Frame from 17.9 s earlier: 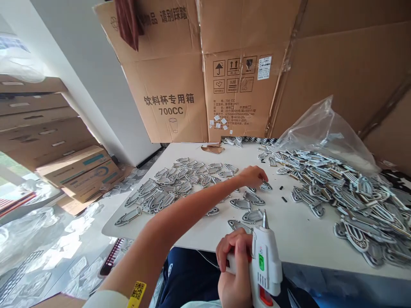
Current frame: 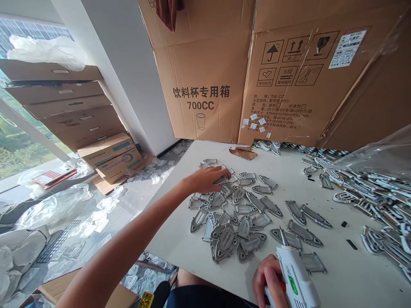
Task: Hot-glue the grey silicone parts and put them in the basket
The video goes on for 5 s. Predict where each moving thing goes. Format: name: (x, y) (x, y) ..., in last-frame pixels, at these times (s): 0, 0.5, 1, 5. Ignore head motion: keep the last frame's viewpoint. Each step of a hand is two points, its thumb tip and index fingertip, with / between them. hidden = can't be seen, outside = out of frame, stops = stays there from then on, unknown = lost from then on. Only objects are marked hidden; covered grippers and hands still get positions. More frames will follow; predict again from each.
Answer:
grey silicone part: (222, 180) (223, 187) (220, 190) hidden
left hand: (218, 187)/(228, 180) (222, 192)/(231, 190) (220, 197)/(229, 191) (195, 226)/(204, 215)

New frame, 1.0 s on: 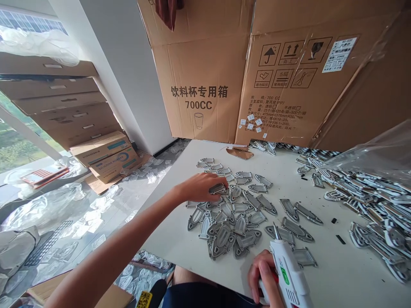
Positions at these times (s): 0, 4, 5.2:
white hot glue gun: (288, 271) hidden (299, 268)
bunch of grey silicone parts: (220, 237) (220, 237) (230, 243)
left hand: (217, 195)/(226, 190) (192, 224)/(201, 213) (239, 258)/(232, 222)

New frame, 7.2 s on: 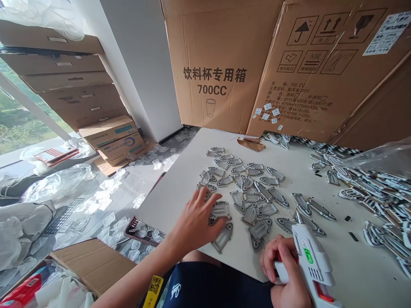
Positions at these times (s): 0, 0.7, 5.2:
left hand: (222, 218)/(221, 198) (227, 241)/(222, 210) (218, 193)/(216, 182)

